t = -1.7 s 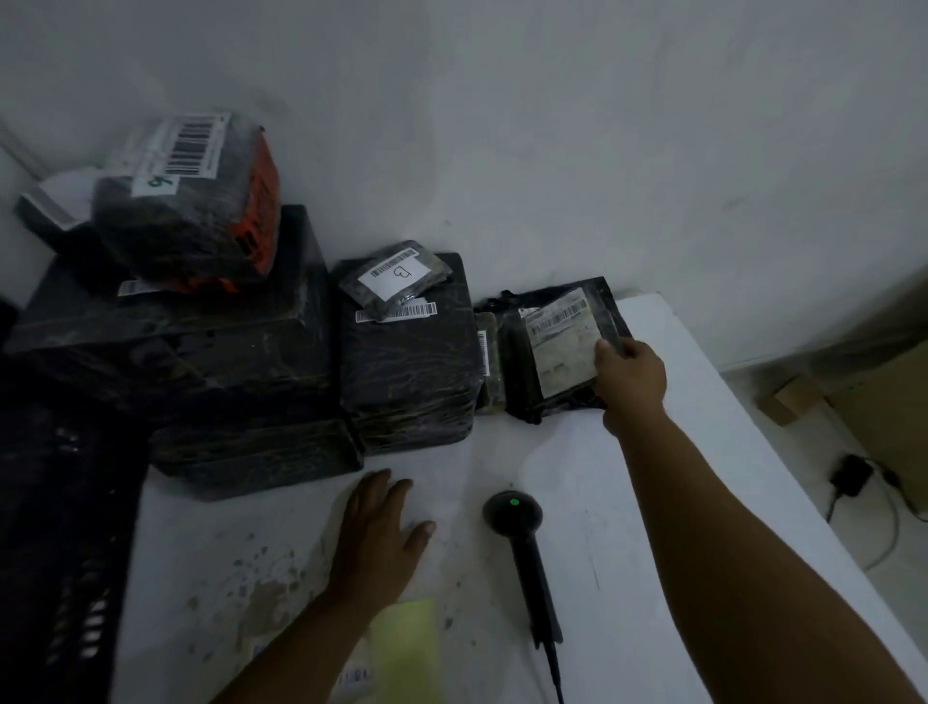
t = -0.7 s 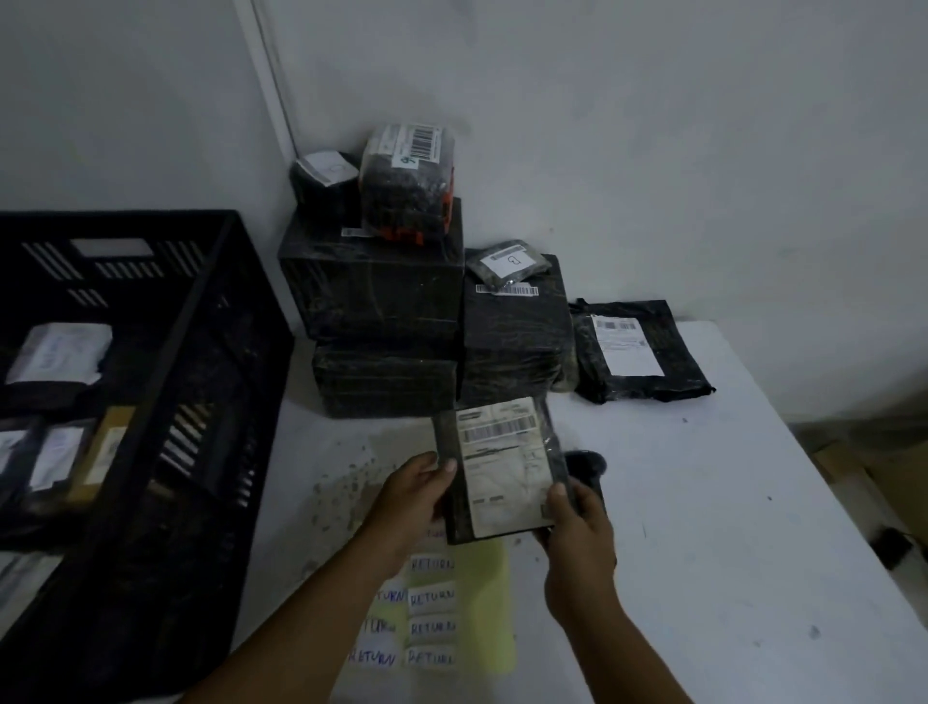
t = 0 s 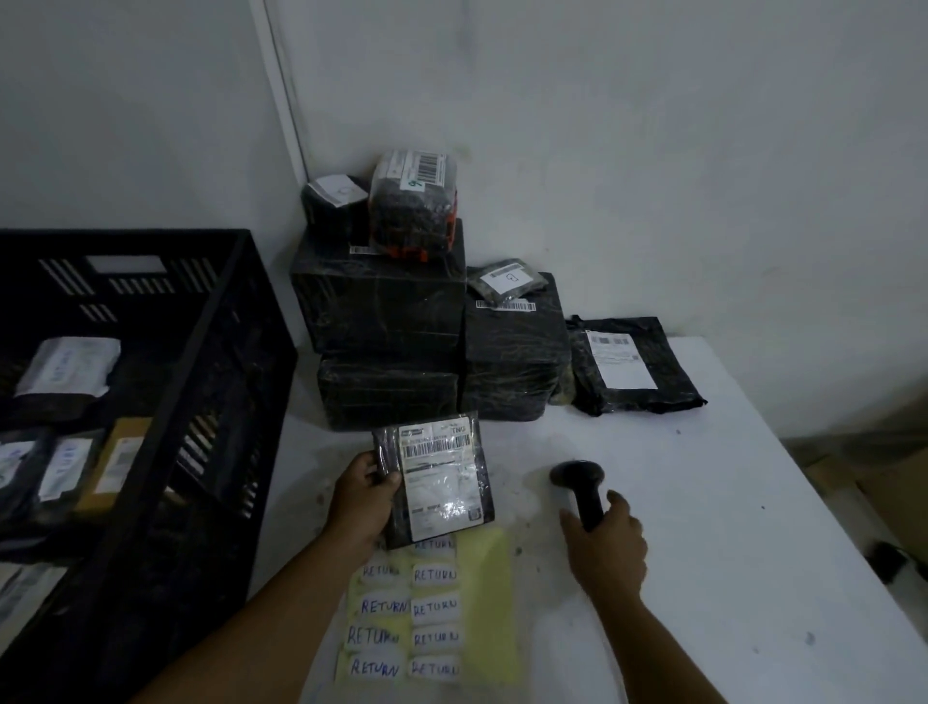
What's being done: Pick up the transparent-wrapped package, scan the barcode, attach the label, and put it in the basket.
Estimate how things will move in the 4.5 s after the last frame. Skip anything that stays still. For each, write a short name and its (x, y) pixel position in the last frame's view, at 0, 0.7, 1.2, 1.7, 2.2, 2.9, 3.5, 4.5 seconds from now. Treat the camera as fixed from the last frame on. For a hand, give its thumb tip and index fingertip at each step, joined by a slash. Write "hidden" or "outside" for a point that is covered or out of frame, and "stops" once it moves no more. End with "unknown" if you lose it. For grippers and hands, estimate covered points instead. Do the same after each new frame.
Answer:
black barcode scanner: (586, 501) (568, 488) (508, 507) (506, 509) (517, 512) (555, 513) stops
white RETURN label: (435, 546) (435, 546) (435, 546) (435, 546) (435, 546) (435, 546) (435, 546) (428, 565)
left hand: (395, 470)/(391, 451) (395, 465)/(392, 444) (388, 464)/(390, 446) (386, 465)/(389, 451) (383, 468)/(387, 450) (376, 483)/(372, 460) (386, 517)/(391, 500) (414, 603)/(405, 557)
right hand: (565, 513)/(609, 498) (548, 507)/(554, 508) (479, 528)/(487, 530) (477, 533)/(492, 551) (489, 531)/(502, 549) (546, 518)/(559, 514) (495, 536)/(501, 520) (453, 549)/(458, 567)

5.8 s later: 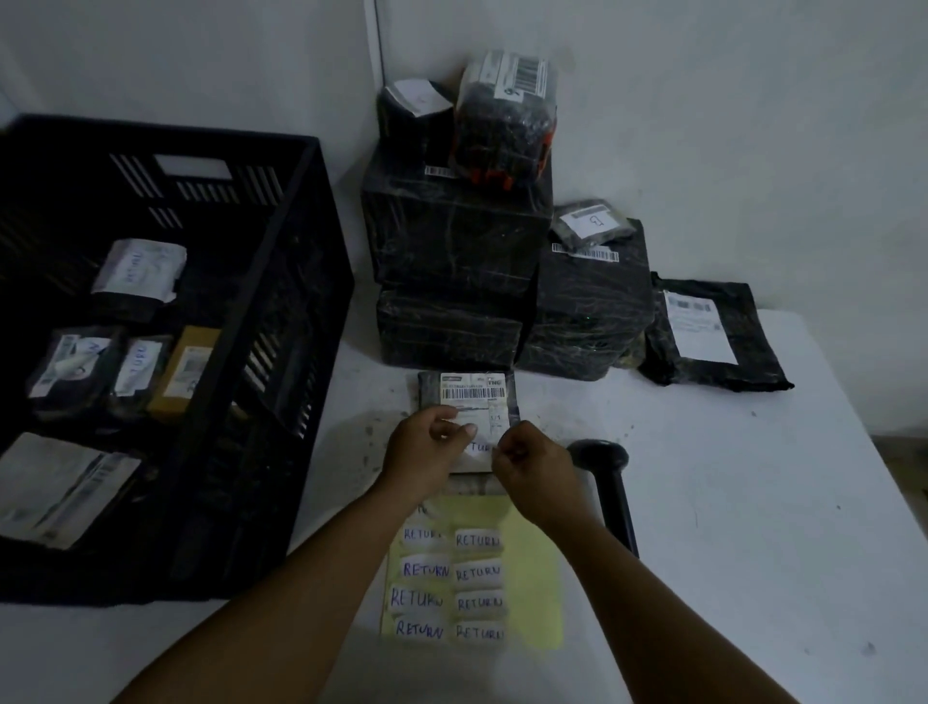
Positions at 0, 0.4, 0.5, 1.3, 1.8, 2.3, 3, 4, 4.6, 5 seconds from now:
flat transparent-wrapped package: (470, 415) (470, 415) (470, 415) (469, 424) (470, 432) (436, 350) (134, 244) (254, 292) (229, 287) (229, 287)
white RETURN label: (480, 447) (473, 412) (469, 408) (466, 414) (468, 419) (431, 336) (130, 235) (247, 280) hidden hidden
left hand: (472, 427)/(461, 413) (454, 412)/(455, 401) (453, 410)/(455, 400) (462, 417)/(432, 392) (448, 426)/(431, 404) (383, 312)/(383, 300) (47, 214)/(45, 204) (240, 269)/(226, 267) (351, 225)/(351, 215) (499, 372)/(496, 357)
right hand: (498, 451)/(504, 452) (490, 403)/(491, 411) (489, 399)/(490, 407) (476, 410)/(516, 399) (496, 409)/(517, 409) (474, 327)/(470, 322) (217, 256)/(232, 230) (246, 264)/(264, 238) (451, 359)/(446, 357) (590, 392)/(582, 390)

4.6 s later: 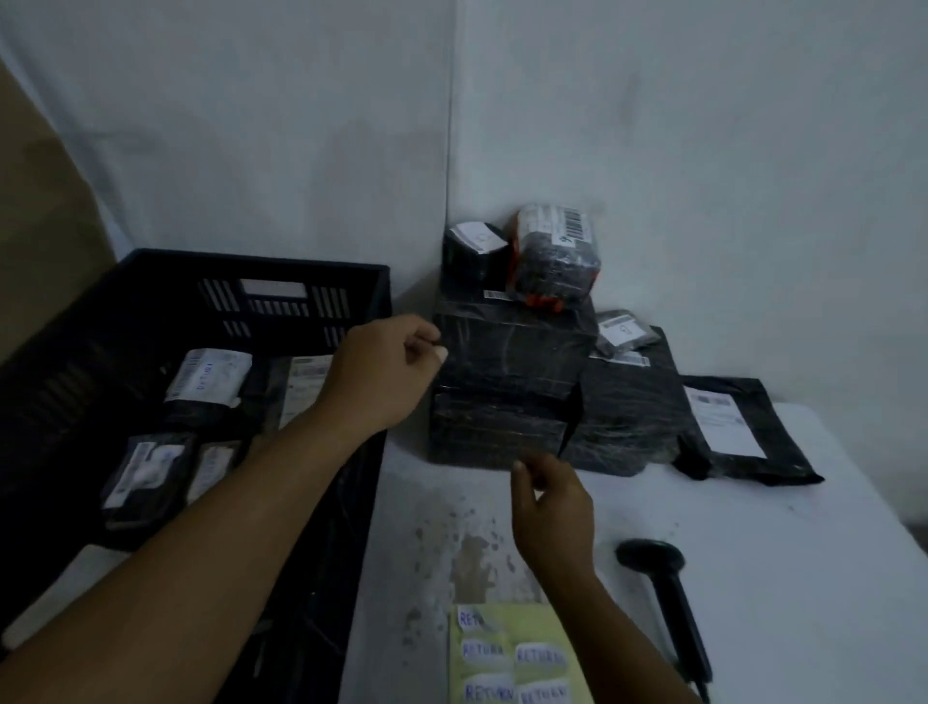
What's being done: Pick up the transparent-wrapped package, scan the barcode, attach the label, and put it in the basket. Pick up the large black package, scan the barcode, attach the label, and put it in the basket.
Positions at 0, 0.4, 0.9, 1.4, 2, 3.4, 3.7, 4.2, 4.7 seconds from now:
large black plastic mailer: (737, 428) (737, 428) (737, 428) (734, 424) (778, 433) (836, 478) (732, 486) (534, 509) (500, 531)
left hand: (439, 349)/(438, 339) (555, 473)/(548, 457) (593, 522)/(576, 485) (589, 531)/(572, 499) (583, 529)/(572, 496) (616, 511)/(608, 488) (662, 472)/(649, 468) (481, 517)/(477, 500) (449, 524)/(444, 509)
right hand: (519, 464)/(513, 461) (646, 493)/(636, 490) (742, 491)/(733, 497) (726, 453)/(726, 475) (792, 453)/(788, 452) (811, 505)/(814, 500) (717, 530)/(712, 512) (591, 580)/(585, 590) (644, 571)/(670, 567)

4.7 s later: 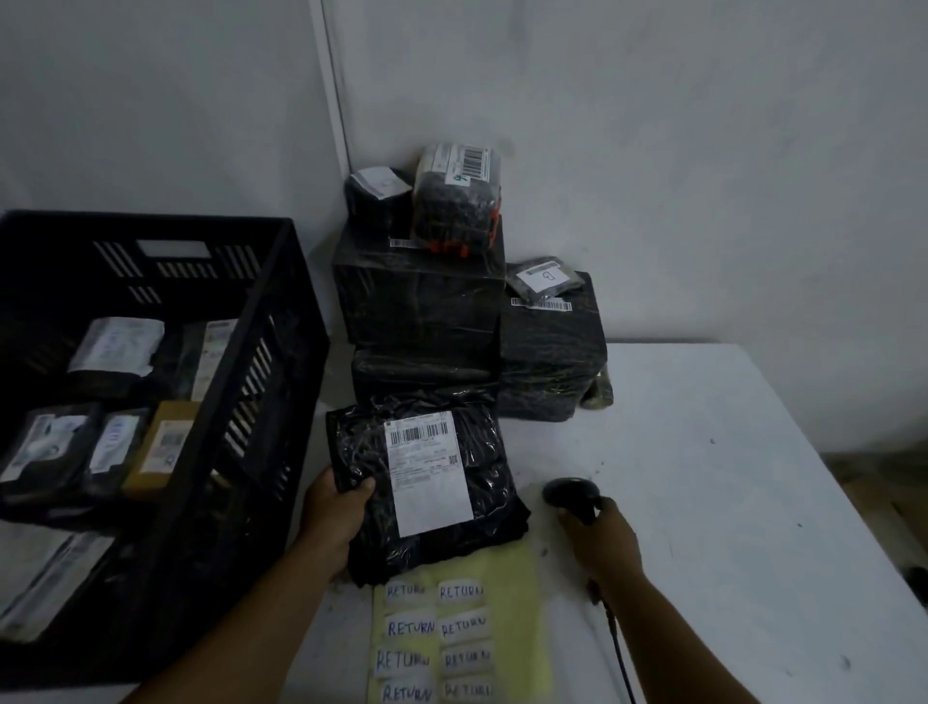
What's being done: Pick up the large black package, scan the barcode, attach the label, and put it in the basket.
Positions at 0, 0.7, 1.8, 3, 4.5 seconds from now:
black barcode scanner: (583, 515) (496, 523) (573, 499) (586, 498) (586, 498)
white RETURN label: (461, 591) (461, 591) (461, 591) (461, 591) (461, 503)
left hand: (372, 477)/(367, 463) (363, 467)/(356, 449) (362, 474)/(344, 460) (437, 616)/(442, 575) (428, 575)/(434, 567)
right hand: (562, 507)/(591, 502) (464, 530)/(471, 539) (553, 509)/(572, 499) (478, 586)/(482, 569) (478, 515)/(486, 510)

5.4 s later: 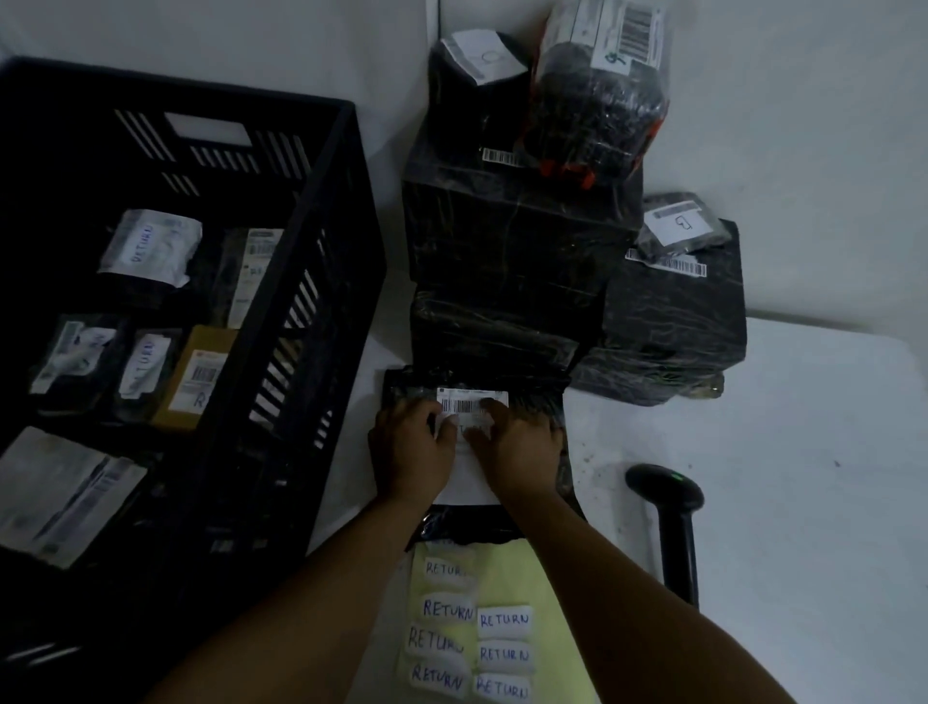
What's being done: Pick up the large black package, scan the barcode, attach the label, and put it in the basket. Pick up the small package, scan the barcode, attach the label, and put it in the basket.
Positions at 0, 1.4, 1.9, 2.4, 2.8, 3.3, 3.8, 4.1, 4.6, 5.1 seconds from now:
large black plastic mailer: (473, 454) (474, 455) (500, 449) (338, 327) (50, 207) (211, 269) (234, 285) (191, 281) stops
white RETURN label: (464, 427) (464, 431) (485, 404) (327, 249) (23, 172) (214, 248) (234, 266) (230, 265) stops
left hand: (451, 418)/(443, 414) (428, 444)/(390, 434) (422, 422)/(419, 415) (168, 263)/(147, 225) outside (120, 253)/(107, 227) (184, 275)/(143, 249) (202, 221)/(203, 216) (455, 277)/(453, 250) (524, 375)/(525, 327)
right hand: (471, 426)/(487, 399) (522, 438)/(576, 420) (593, 401)/(586, 403) (510, 288)/(478, 274) (260, 272)/(309, 222) (251, 311)/(289, 265) (253, 313)/(288, 265) (255, 322)/(287, 287) (548, 396)/(537, 395) (703, 271)/(698, 278)

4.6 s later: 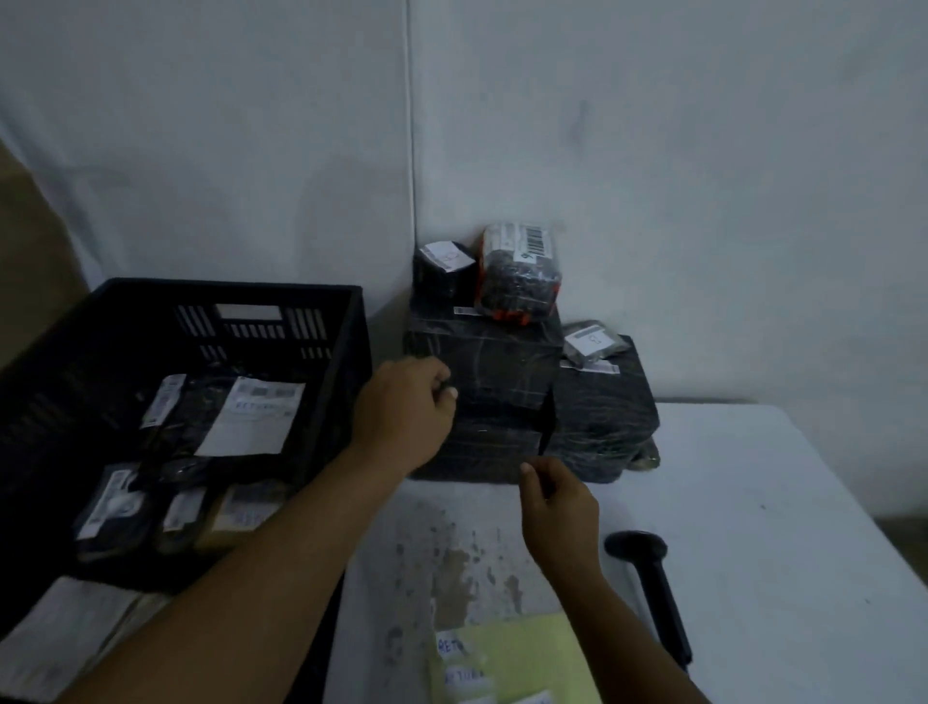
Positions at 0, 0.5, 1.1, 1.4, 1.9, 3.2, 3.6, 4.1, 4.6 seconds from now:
small package marked B: (593, 343) (593, 343) (594, 333) (619, 349) (556, 555) (492, 480) (489, 479) (476, 479) (470, 522)
black barcode scanner: (651, 581) (651, 581) (651, 581) (651, 581) (651, 581) (596, 583) (592, 593) (595, 602) (628, 588)
left hand: (450, 386)/(446, 370) (505, 463)/(499, 426) (497, 485)/(497, 458) (502, 458)/(500, 440) (527, 514)/(537, 504) (455, 490)/(461, 491) (452, 488)/(458, 493) (441, 493)/(445, 492) (438, 526)/(442, 531)
right hand: (526, 466)/(518, 468) (612, 368)/(611, 374) (581, 335)/(622, 311) (637, 331)/(678, 305) (549, 523)/(561, 462) (568, 609)/(572, 608) (560, 613)/(573, 631) (563, 616)/(572, 631) (605, 595)/(623, 607)

